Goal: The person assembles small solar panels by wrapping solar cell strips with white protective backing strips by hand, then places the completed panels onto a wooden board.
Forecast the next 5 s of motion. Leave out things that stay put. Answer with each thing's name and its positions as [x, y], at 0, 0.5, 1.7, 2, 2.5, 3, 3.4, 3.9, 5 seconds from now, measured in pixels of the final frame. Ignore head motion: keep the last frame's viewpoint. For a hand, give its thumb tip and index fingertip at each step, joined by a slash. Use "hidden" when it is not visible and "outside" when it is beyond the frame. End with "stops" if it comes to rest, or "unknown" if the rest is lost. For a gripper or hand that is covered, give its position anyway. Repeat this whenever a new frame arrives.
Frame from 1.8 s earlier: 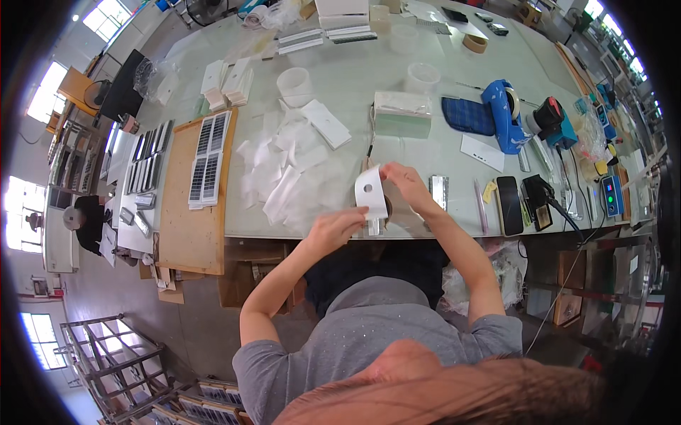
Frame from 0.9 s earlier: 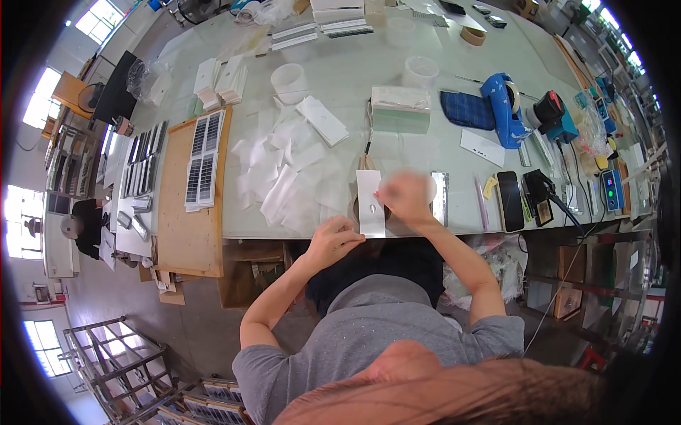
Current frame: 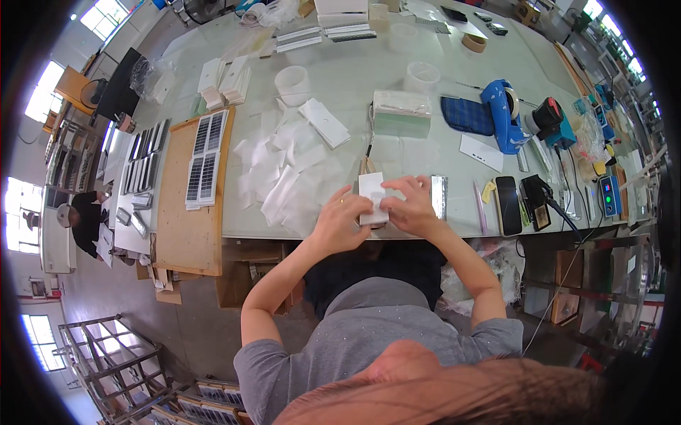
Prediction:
small solar panel with white backing: [372, 199] [379, 205] [226, 172] [197, 177] stops
clear glass plate: hidden hidden hidden hidden [400, 103] [410, 103] [372, 200] [373, 203] [391, 237]
translucent film strip: hidden hidden hidden hidden hidden hidden [315, 206] [345, 224] [355, 252]
left hand: [366, 222]/[369, 211] [359, 195]/[370, 189] [222, 176]/[222, 167] [183, 177]/[186, 170] [281, 181]/[278, 175] [337, 200]/[322, 188] [315, 194]/[316, 182] [350, 215]/[351, 204] [362, 256]/[362, 268]
right hand: [389, 211]/[387, 205] [383, 187]/[383, 184] [388, 230]/[381, 215] [390, 229]/[381, 215] [396, 124]/[399, 117] [433, 92]/[433, 85] [381, 194]/[380, 171] [379, 195]/[387, 173] [405, 209]/[412, 195]

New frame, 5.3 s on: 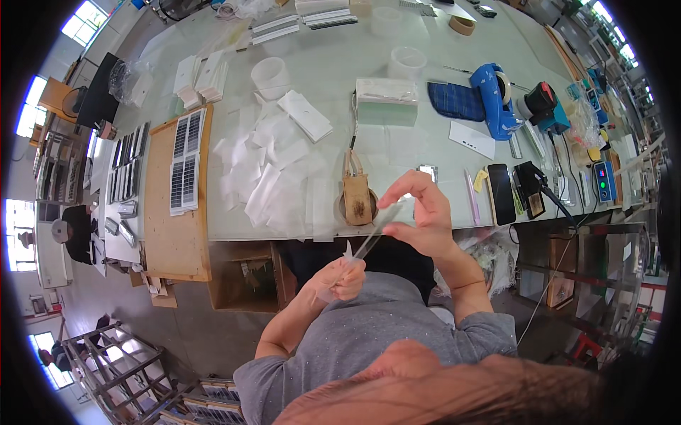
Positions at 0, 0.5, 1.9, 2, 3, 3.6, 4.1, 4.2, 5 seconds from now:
clear glass plate: [377, 232] [372, 234] [463, 236] [463, 236] [358, 198] [357, 199] [358, 212] [357, 214] [368, 226]
translucent film strip: [345, 259] [347, 257] [329, 255] [328, 257] [331, 257] [335, 253] [352, 221] stops
left hand: [347, 263]/[342, 279] [349, 259]/[340, 279] [334, 238]/[348, 233] [333, 238]/[347, 235] [326, 223]/[340, 223] [329, 224]/[336, 218] [349, 225]/[341, 195] [350, 226]/[343, 196] [347, 228]/[347, 201]
right hand: [381, 224]/[389, 203] [385, 208]/[384, 199] [453, 196]/[449, 181] [452, 193]/[443, 182] [364, 177]/[365, 165] [363, 181]/[364, 168] [367, 192]/[365, 178] [367, 195]/[366, 181] [370, 202]/[366, 185]

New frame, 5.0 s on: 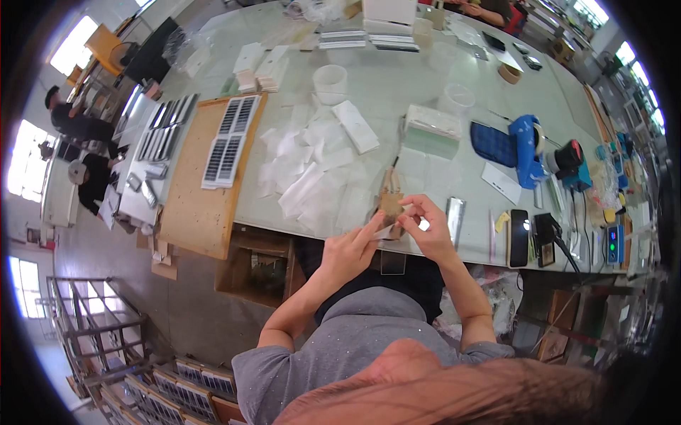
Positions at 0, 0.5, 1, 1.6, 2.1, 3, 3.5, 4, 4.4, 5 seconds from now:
clear glass plate: [394, 239] [476, 226] [485, 238] [473, 232] hidden hidden hidden hidden hidden hidden
translucent film strip: [379, 234] [363, 236] [370, 235] [369, 234] [362, 236] [353, 241] [384, 225] [387, 218] stops
clear glass plate: hidden hidden hidden hidden [428, 120] [387, 213] stops
left hand: [373, 239]/[379, 212] [359, 235]/[360, 221] [366, 236]/[368, 219] [366, 238]/[368, 220] [359, 242]/[359, 224] [351, 230]/[355, 216] [375, 252]/[370, 229] [375, 252]/[375, 248] stops
right hand: [399, 218]/[399, 202] [474, 200]/[473, 190] [487, 220]/[487, 211] [481, 204]/[486, 195] [420, 140]/[424, 133] [392, 207]/[402, 185] [393, 208]/[397, 206] [397, 199]/[402, 196] [395, 197]/[400, 195] [423, 204]/[430, 192]

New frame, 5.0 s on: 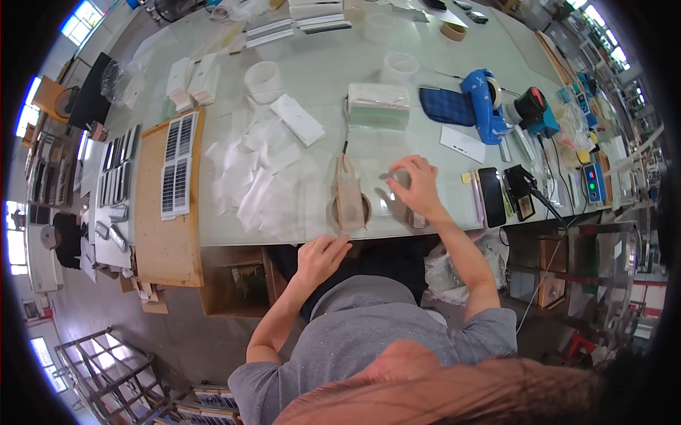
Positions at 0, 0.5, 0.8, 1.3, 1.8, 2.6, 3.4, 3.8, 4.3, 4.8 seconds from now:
solar cell strip: [417, 212] [420, 199] [407, 199] [351, 202] stops
left hand: [348, 246]/[348, 238] [349, 249]/[354, 237] [350, 251]/[355, 237] [349, 251]/[355, 237] [349, 251]/[355, 237] [344, 253]/[354, 236] [343, 254]/[354, 236] [343, 254]/[354, 236] [315, 136]/[307, 129] [295, 120]/[295, 121]
right hand: [389, 183]/[395, 170] [420, 199]/[429, 173] [411, 186]/[413, 169] [354, 185]/[357, 171] [354, 187]/[356, 174] [353, 188]/[357, 174] [350, 189]/[356, 176] stops

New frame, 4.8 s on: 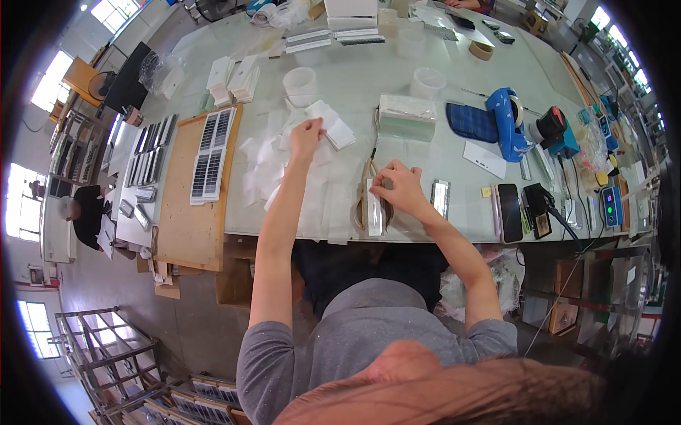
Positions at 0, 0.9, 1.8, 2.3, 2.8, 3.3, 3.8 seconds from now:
solar cell strip: [375, 207] hidden [386, 201] [366, 218] [367, 220] [220, 189] [198, 174]
white backing strip: [329, 122] [374, 205] [386, 202] [366, 218] [367, 221] [220, 189] [198, 174]
left hand: [327, 125]/[327, 126] [365, 243]/[363, 242] [360, 209]/[367, 199] [343, 211]/[344, 213] [361, 217]/[349, 206] [215, 192]/[215, 186] [196, 169]/[191, 162]
right hand: [373, 189]/[378, 186] [379, 205]/[391, 203] [390, 205]/[398, 201] [390, 200]/[403, 194] [401, 136]/[408, 127] [398, 147]/[403, 130] [416, 132]/[415, 121]

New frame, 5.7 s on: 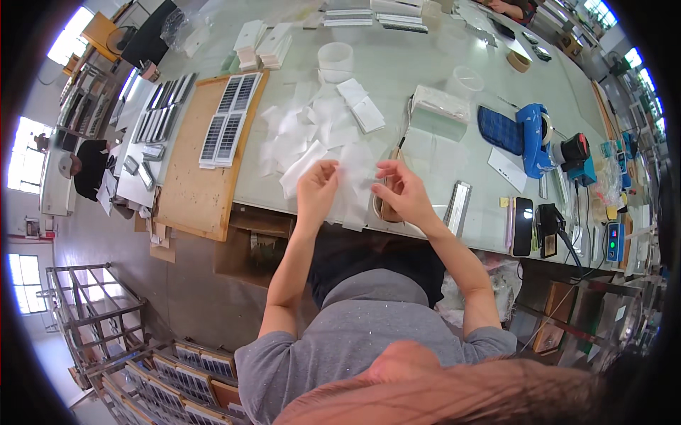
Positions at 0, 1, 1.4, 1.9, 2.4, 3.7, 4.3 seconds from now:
translucent film strip: [352, 186] [379, 205] [395, 199] [396, 197] [394, 195] hidden hidden
solar cell strip: [458, 208] [458, 208] [458, 208] [458, 208] [457, 210] [397, 193] [395, 197]
left hand: [338, 171]/[338, 164] [378, 216]/[366, 188] [382, 236]/[385, 228] [381, 228]/[381, 224] [384, 237]/[386, 227] stops
right hand: [376, 188]/[382, 166] [387, 190]/[388, 189] [401, 187]/[408, 187] [399, 179]/[408, 179] [450, 196]/[461, 181] [399, 178]/[404, 165] [399, 180]/[405, 168]

